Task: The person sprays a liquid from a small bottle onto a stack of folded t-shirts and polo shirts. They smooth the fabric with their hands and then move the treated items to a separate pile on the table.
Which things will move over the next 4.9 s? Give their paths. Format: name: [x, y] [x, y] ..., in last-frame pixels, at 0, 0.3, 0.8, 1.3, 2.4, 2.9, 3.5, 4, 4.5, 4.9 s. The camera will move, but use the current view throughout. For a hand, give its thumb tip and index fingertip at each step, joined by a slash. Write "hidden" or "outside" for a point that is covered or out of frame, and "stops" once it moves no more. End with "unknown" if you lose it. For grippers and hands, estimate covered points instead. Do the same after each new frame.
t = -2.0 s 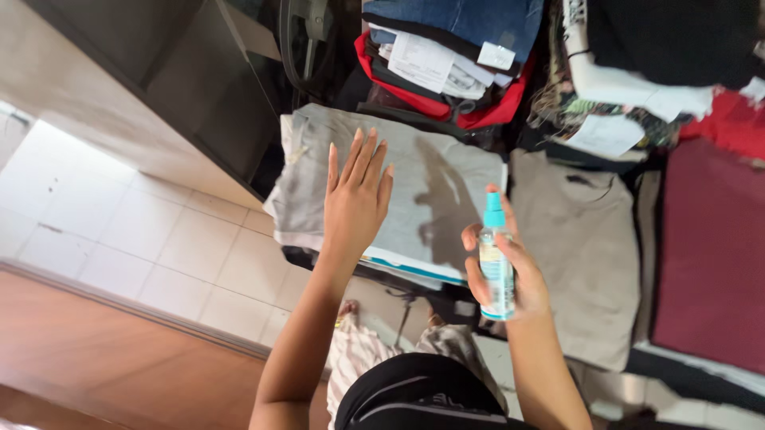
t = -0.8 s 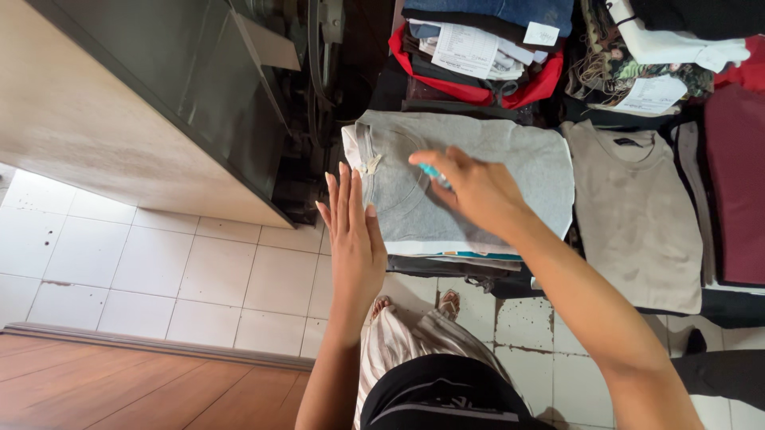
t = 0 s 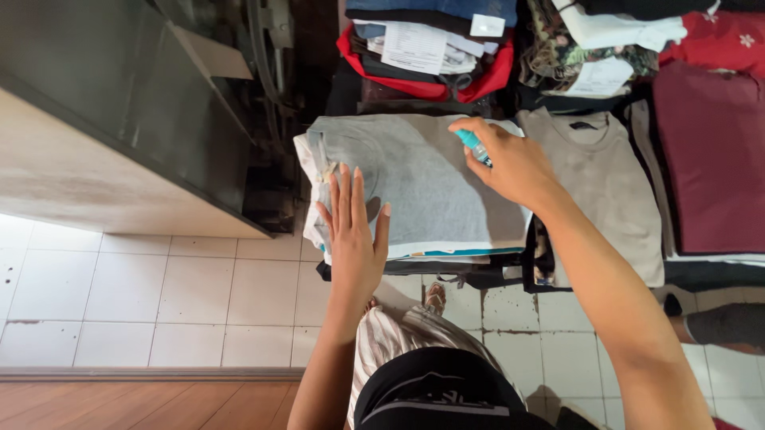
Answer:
small spray bottle with turquoise nozzle: [476, 147] [529, 156] [467, 201] hidden [555, 182] [498, 186] [492, 205] [505, 232] [718, 211] outside
folded light gray t-shirt: [416, 185] [416, 185] [416, 185] [416, 185] [416, 185] [416, 185] [416, 185] [405, 235] [633, 240] [696, 144]
left hand: [386, 210]/[357, 175] [389, 208]/[360, 171] [357, 215]/[354, 171] [344, 219]/[337, 180] [487, 272]/[487, 247] [511, 278]/[516, 259] [479, 266]/[480, 243] [462, 295]/[426, 270] [575, 273]/[553, 226] [672, 72]/[674, 65]
right hand: [469, 155]/[461, 125] [516, 165]/[518, 134] [459, 199]/[457, 171] [435, 238]/[433, 212] [527, 170]/[547, 130] [471, 181]/[470, 176] [467, 198]/[470, 194] [497, 200]/[481, 205] [706, 190]/[703, 173] outside

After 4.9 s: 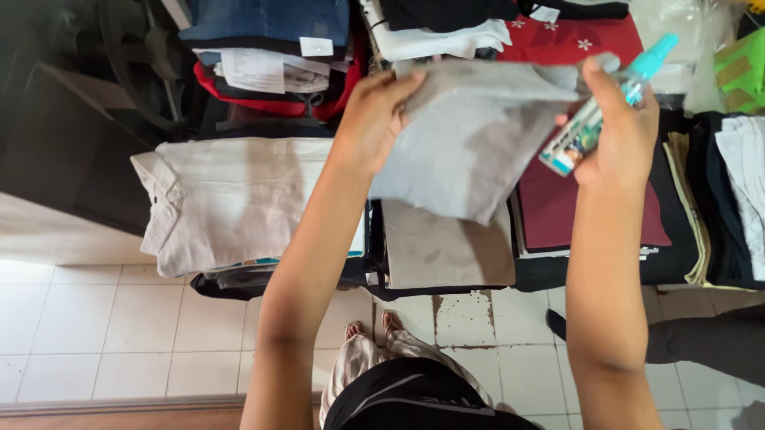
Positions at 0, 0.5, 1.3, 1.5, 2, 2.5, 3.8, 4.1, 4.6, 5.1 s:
small spray bottle with turquoise nozzle: [601, 111] [524, 266] [527, 286] [527, 272] [483, 233] [474, 195] stops
folded light gray t-shirt: [472, 134] [448, 183] [444, 198] [434, 202] stops
left hand: [420, 68]/[433, 63] [409, 228]/[394, 208] [415, 273]/[395, 248] [409, 275]/[383, 241] [424, 222]/[408, 192] [422, 195]/[401, 167] [421, 197]/[381, 171] [421, 195]/[384, 169] [425, 194]/[399, 164] [425, 200]/[387, 165]
right hand: [597, 63]/[612, 66] [509, 237]/[521, 237] [504, 266]/[517, 267] [508, 265]/[528, 260] [464, 229]/[475, 208] [459, 195]/[474, 175] [453, 197]/[469, 181] [454, 197]/[470, 181] [456, 195]/[471, 181] [456, 196]/[479, 176]

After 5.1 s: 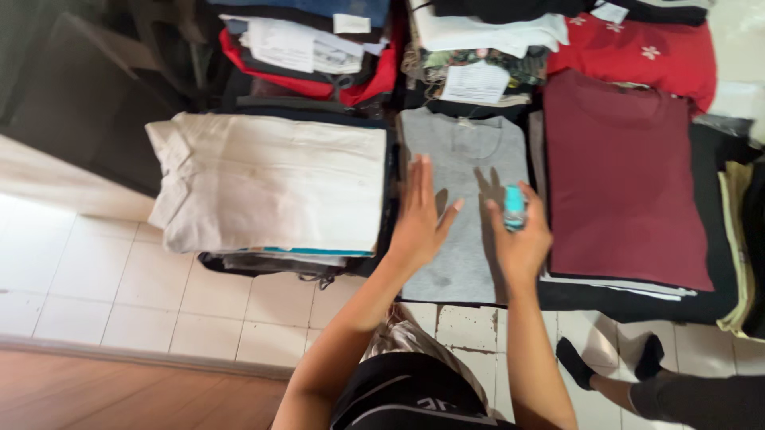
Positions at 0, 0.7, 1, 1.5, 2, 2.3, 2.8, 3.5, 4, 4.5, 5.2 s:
small spray bottle with turquoise nozzle: [514, 209] [403, 251] [388, 254] [374, 182] [262, 161] [240, 188] [280, 219] [386, 194] [309, 138] [426, 182] [398, 176]
left hand: [459, 202]/[423, 159] [307, 173]/[296, 145] [309, 177]/[301, 151] [280, 192]/[260, 160] [213, 226]/[181, 199] [185, 239]/[153, 214] [192, 228]/[158, 203] [244, 216]/[213, 185] [305, 232]/[276, 197] [343, 260]/[347, 236] [350, 266]/[366, 248]
right hand: [494, 203]/[522, 184] [392, 232]/[385, 181] [373, 235]/[374, 188] [363, 182]/[358, 150] [259, 168]/[239, 136] [242, 195]/[218, 169] [285, 223]/[259, 197] [371, 198]/[376, 167] [310, 148]/[297, 119] [390, 179]/[407, 138] [367, 165]/[379, 159]

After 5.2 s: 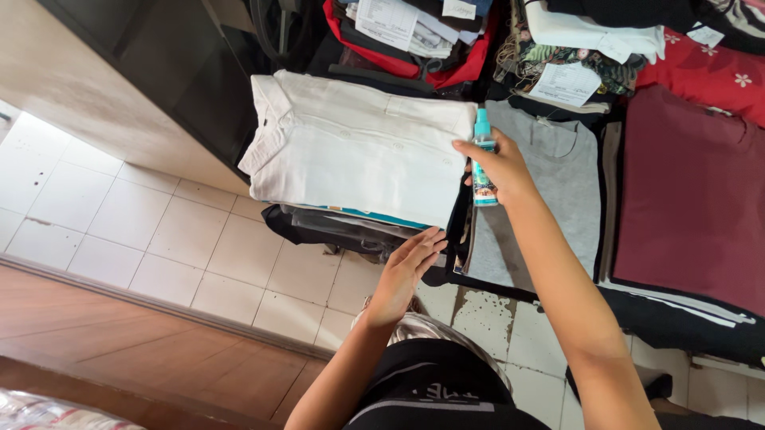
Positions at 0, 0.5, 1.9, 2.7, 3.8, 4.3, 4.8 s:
small spray bottle with turquoise nozzle: [484, 161] [481, 199] [663, 256] [607, 274] [577, 339] [576, 350] [623, 206]
folded white collared shirt: [359, 148] [343, 168] [534, 237] [544, 197] [542, 205] [543, 212] [553, 200]
left hand: [424, 242]/[437, 229] [385, 237]/[373, 229] [476, 219]/[464, 169] [489, 235]/[469, 212] [457, 279]/[445, 261] [457, 286]/[449, 268] [494, 136]/[493, 125]
right hand: [456, 146]/[465, 143] [450, 183]/[459, 171] [632, 233]/[631, 213] [583, 258]/[600, 248] [582, 302]/[566, 314] [572, 313]/[569, 325] [604, 180]/[607, 181]

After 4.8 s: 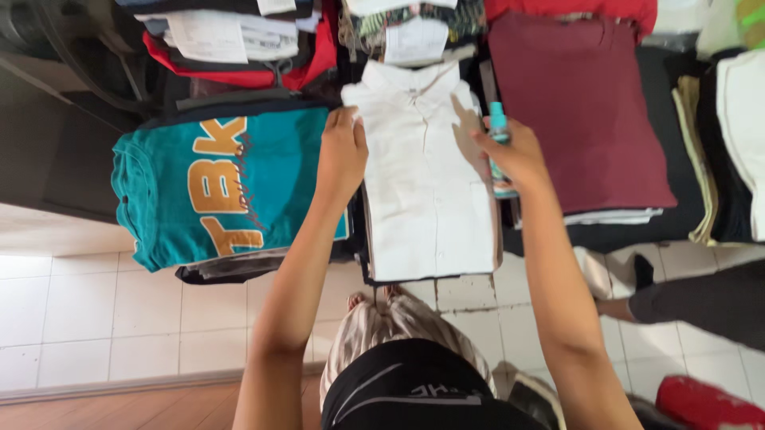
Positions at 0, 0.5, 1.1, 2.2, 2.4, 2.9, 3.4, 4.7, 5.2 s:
small spray bottle with turquoise nozzle: [501, 150] [483, 104] [438, 123] [406, 212] [377, 218] [219, 189] [197, 197] [300, 166] [318, 206]
folded white collared shirt: [422, 173] [415, 174] [392, 180] stops
left hand: [358, 126]/[354, 115] [350, 98]/[335, 72] [413, 155]/[406, 128] [392, 172]/[359, 142] [361, 196]/[347, 161] [111, 240]/[78, 212] [96, 223]/[73, 195] [174, 221]/[156, 188] [187, 219]/[171, 186]
right hand: [473, 133]/[481, 131] [467, 103]/[481, 101] [423, 138]/[430, 126] [405, 178]/[368, 159] [372, 195]/[352, 154] [220, 189]/[175, 168] [203, 200]/[161, 176] [297, 168]/[285, 141] [314, 204]/[310, 178]

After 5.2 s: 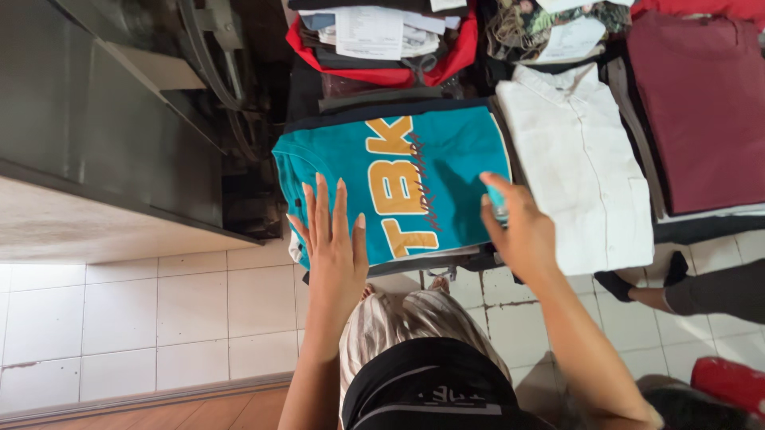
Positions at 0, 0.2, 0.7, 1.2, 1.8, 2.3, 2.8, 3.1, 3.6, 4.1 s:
small spray bottle with turquoise nozzle: [497, 203] [499, 207] [504, 215] [510, 223] [455, 122] [456, 139] [448, 141] [455, 134] [534, 159] outside
folded teal TBK t-shirt: [394, 183] [394, 183] [394, 183] [394, 183] [394, 183] [394, 183] [394, 183] [369, 238] [449, 238] outside
left hand: [362, 220]/[343, 185] [360, 221]/[343, 187] [313, 226]/[301, 193] [321, 219]/[314, 188] [447, 265]/[448, 253] [446, 286]/[442, 277] [454, 277]/[456, 262] [456, 269]/[459, 253] [441, 267]/[405, 249] [603, 113]/[590, 105]
right hand: [486, 201]/[492, 176] [486, 208]/[497, 182] [390, 259]/[383, 233] [490, 223]/[506, 194] [450, 134]/[434, 107] [435, 162]/[423, 134] [422, 156]/[422, 139] [428, 144]/[429, 130] [512, 150]/[507, 138] outside

